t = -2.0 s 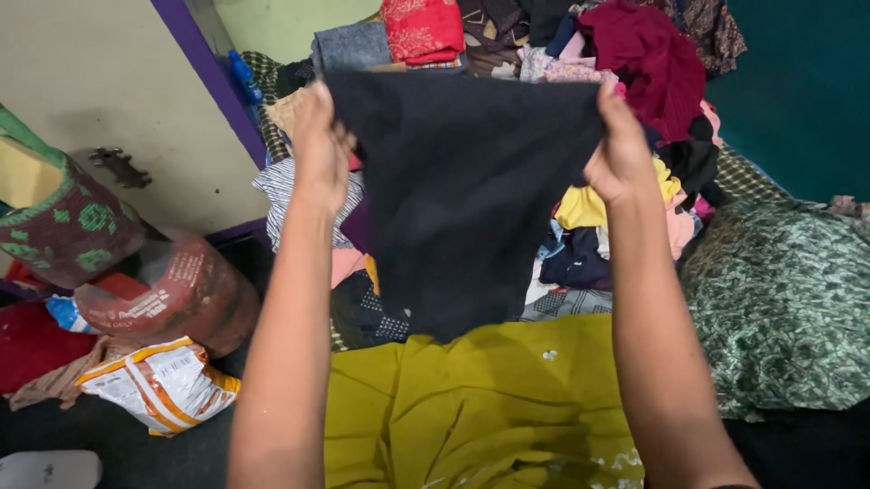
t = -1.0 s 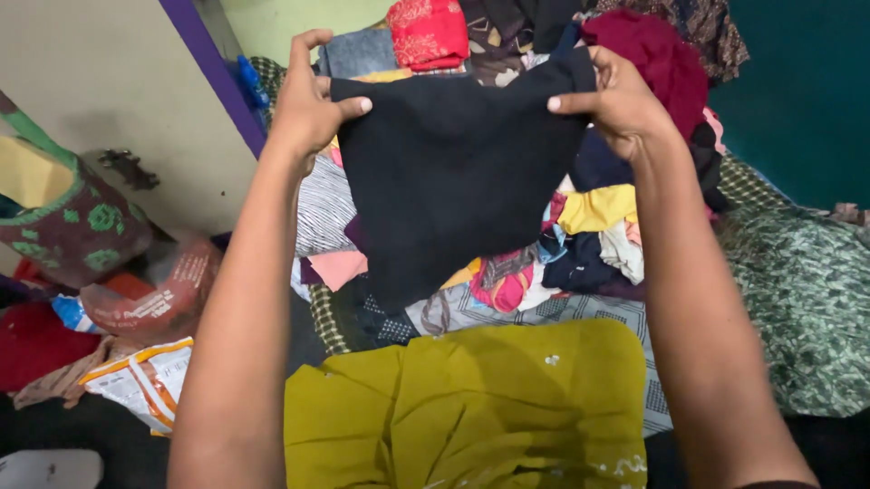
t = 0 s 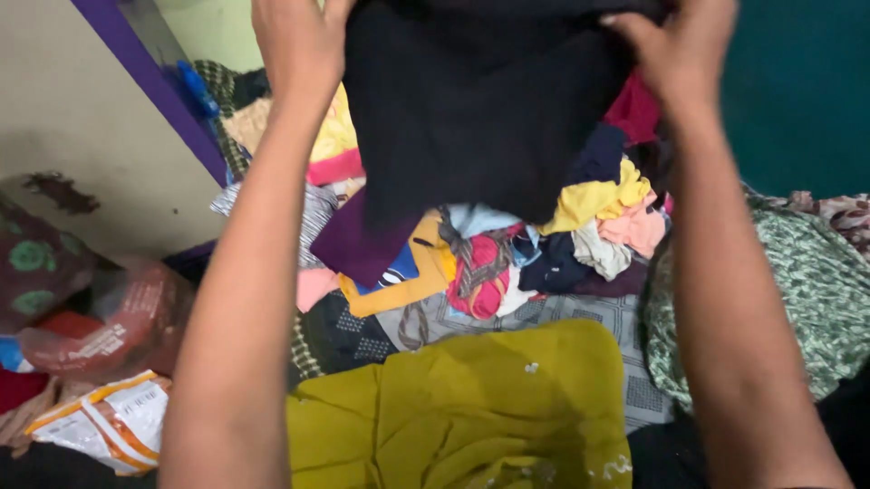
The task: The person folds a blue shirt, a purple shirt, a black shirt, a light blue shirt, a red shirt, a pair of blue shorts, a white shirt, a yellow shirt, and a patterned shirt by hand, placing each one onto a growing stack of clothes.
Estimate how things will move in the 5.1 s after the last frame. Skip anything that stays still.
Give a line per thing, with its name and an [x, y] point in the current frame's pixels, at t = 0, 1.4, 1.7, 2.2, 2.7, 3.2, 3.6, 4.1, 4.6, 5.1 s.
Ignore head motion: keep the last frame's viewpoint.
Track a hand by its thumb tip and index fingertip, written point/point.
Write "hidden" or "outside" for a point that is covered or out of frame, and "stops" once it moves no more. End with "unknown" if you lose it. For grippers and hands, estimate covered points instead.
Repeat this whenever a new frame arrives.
black shirt: [476, 102] [473, 221] [474, 221] [473, 223] [470, 219] [470, 228] [471, 220] [467, 219] [508, 220] [508, 211]
left hand: outside [418, 182]/[421, 161] [477, 225]/[477, 200] [461, 226]/[454, 198] [448, 215]/[431, 190] [452, 226]/[445, 201] [432, 242]/[424, 215] [415, 239]/[384, 213] [478, 217]/[462, 202] [547, 259]/[533, 222]
right hand: [620, 31]/[631, 5] [519, 180]/[522, 162] [477, 224]/[477, 200] [482, 220]/[500, 193] [492, 217]/[506, 192] [481, 219]/[496, 192] [493, 241]/[512, 214] [477, 242]/[492, 214] [497, 226]/[499, 211] [579, 203]/[568, 198]

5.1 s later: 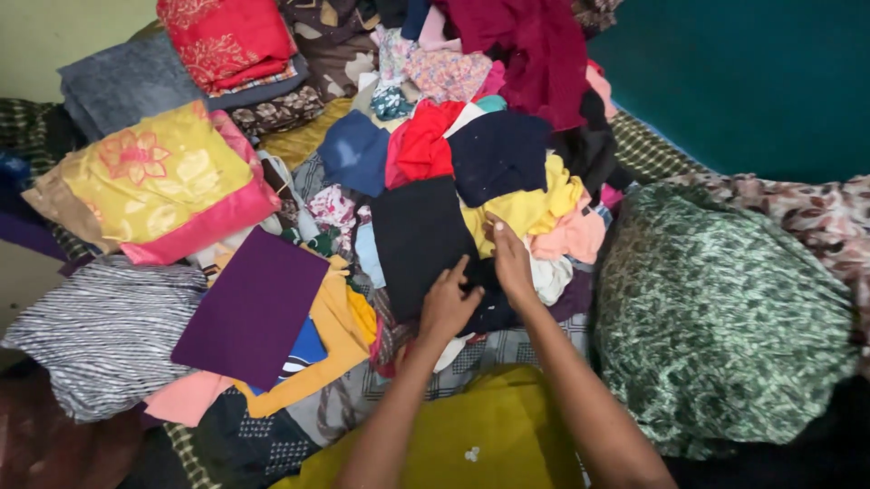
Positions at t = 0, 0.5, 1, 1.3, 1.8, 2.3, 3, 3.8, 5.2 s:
black shirt: [423, 244] [411, 242] [409, 236] [409, 238] [403, 246] [367, 263] [195, 324] [226, 302] [212, 319]
left hand: [478, 292]/[456, 249] [420, 243]/[409, 214] [421, 250]/[411, 220] [421, 249]/[411, 220] [423, 254]/[410, 226] [396, 264]/[361, 226] [256, 280]/[234, 259] [286, 296]/[266, 270] [364, 323]/[357, 302]
right hand: [500, 224]/[489, 215] [421, 244]/[424, 213] [424, 250]/[428, 220] [424, 251]/[429, 221] [429, 254]/[436, 224] [416, 244]/[425, 232] [260, 293]/[245, 259] [295, 306]/[289, 271] [437, 246]/[454, 237]

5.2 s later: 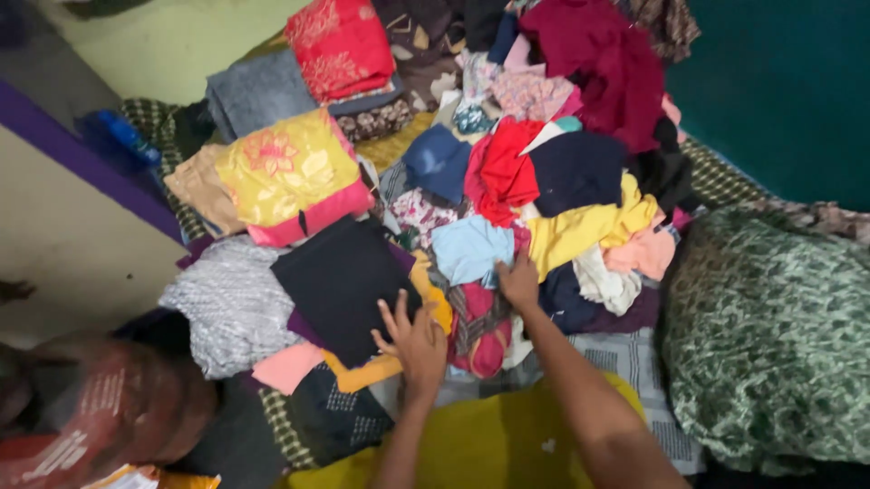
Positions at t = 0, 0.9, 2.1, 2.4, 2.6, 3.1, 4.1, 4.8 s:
light blue shirt: [472, 250] [501, 288] [456, 293] [447, 287] [430, 321] [421, 343] [476, 368] [439, 337]
left hand: [435, 323]/[429, 304] [482, 297]/[439, 255] [432, 272]/[419, 222] [436, 344]/[380, 254] [400, 340]/[374, 290] [363, 309]/[361, 303] [428, 369]/[429, 339] [427, 333]/[404, 271]
right hand: [498, 258]/[513, 251] [499, 264]/[495, 256] [473, 333]/[505, 247] [492, 281]/[490, 269] [474, 289]/[473, 274] [468, 318]/[460, 251] [498, 341]/[495, 324] [494, 286]/[489, 218]

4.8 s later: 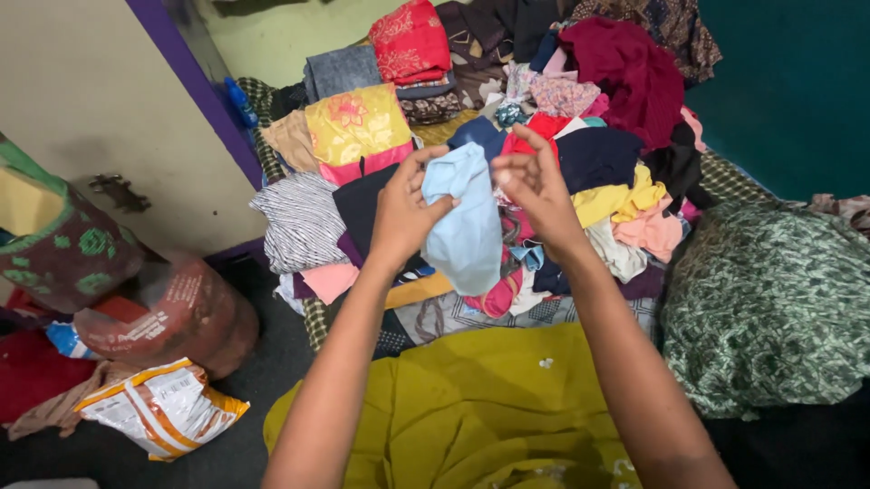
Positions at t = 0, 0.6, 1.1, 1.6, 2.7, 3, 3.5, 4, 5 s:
light blue shirt: [462, 217] [465, 223] [410, 202] [376, 208] [375, 215] [375, 215] [374, 217] [387, 229] [387, 229]
left hand: [455, 203]/[447, 152] [454, 252]/[451, 214] [396, 205]/[384, 180] [395, 261]/[376, 242] [383, 239]/[373, 215] [383, 238]/[374, 216] [383, 241]/[373, 217] [384, 250]/[367, 223] [487, 255]/[482, 227]
right hand: [509, 170]/[512, 130] [483, 191]/[467, 186] [444, 177]/[430, 170] [410, 231]/[407, 227] [387, 238]/[386, 212] [388, 239]/[387, 212] [388, 240]/[390, 212] [400, 264]/[413, 234] [504, 237]/[511, 220]

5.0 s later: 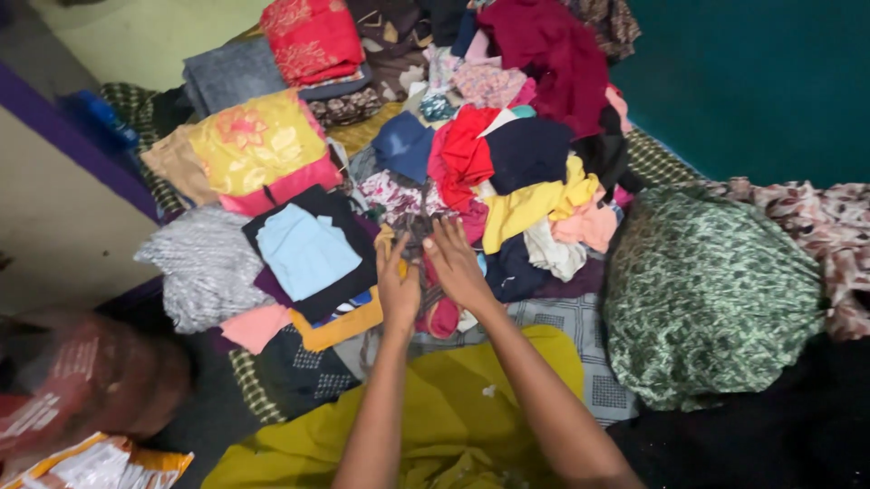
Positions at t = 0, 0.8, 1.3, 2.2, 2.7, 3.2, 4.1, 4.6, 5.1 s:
navy buttoned shirt: [527, 153] [527, 153] [527, 153] [504, 181] [493, 228] [460, 241] [394, 233] [369, 244] [372, 248]
left hand: [416, 263]/[406, 234] [466, 249]/[409, 226] [485, 245]/[441, 209] [460, 228]/[420, 208] [438, 252]/[421, 230] [427, 209]/[434, 166] [317, 183]/[300, 150] [303, 179]/[306, 180] [372, 181]/[342, 148]
right hand: [429, 244]/[436, 222] [498, 230]/[505, 220] [526, 177]/[532, 171] [472, 246]/[456, 218] [455, 276]/[443, 262] [454, 207]/[447, 185] [417, 138]/[419, 130] [417, 143]/[424, 143] [384, 131]/[369, 148]

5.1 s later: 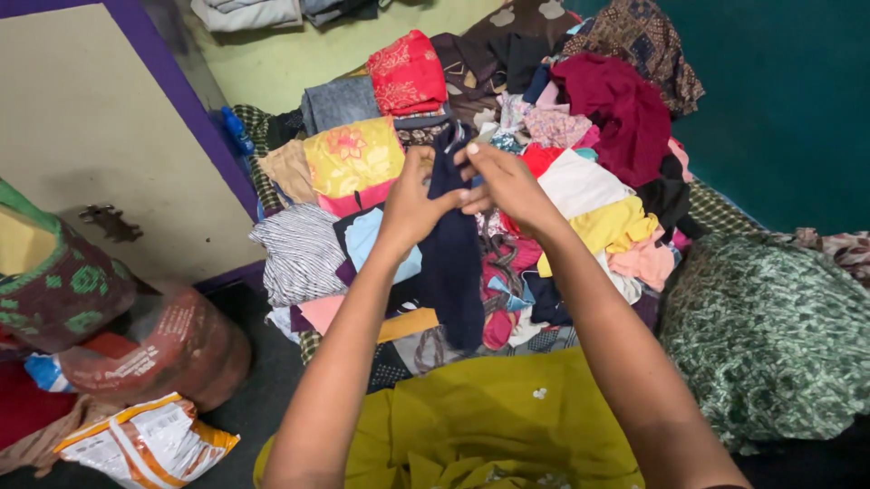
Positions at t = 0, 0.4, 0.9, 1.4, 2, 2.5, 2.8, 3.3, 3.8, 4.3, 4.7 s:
navy buttoned shirt: [453, 244] [444, 257] [475, 220] [449, 249] [458, 253] [413, 311] [399, 314] [264, 175] [293, 225] [294, 232] [302, 236]
left hand: [459, 190]/[438, 160] [441, 184]/[442, 150] [422, 234]/[418, 222] [430, 217]/[428, 204] [447, 298]/[440, 280] [403, 256]/[377, 248] [382, 261]/[373, 250] [258, 179]/[251, 165] [290, 271]/[275, 254] [304, 254]/[284, 233] [310, 246]/[291, 229]
right hand: [475, 149]/[459, 163] [451, 194]/[445, 170] [474, 153]/[471, 145] [445, 181]/[442, 171] [458, 136]/[475, 113] [417, 304]/[394, 234] [405, 303]/[393, 260] [302, 192]/[268, 153] [327, 280]/[300, 254] [296, 247]/[285, 223] [308, 240]/[299, 220]

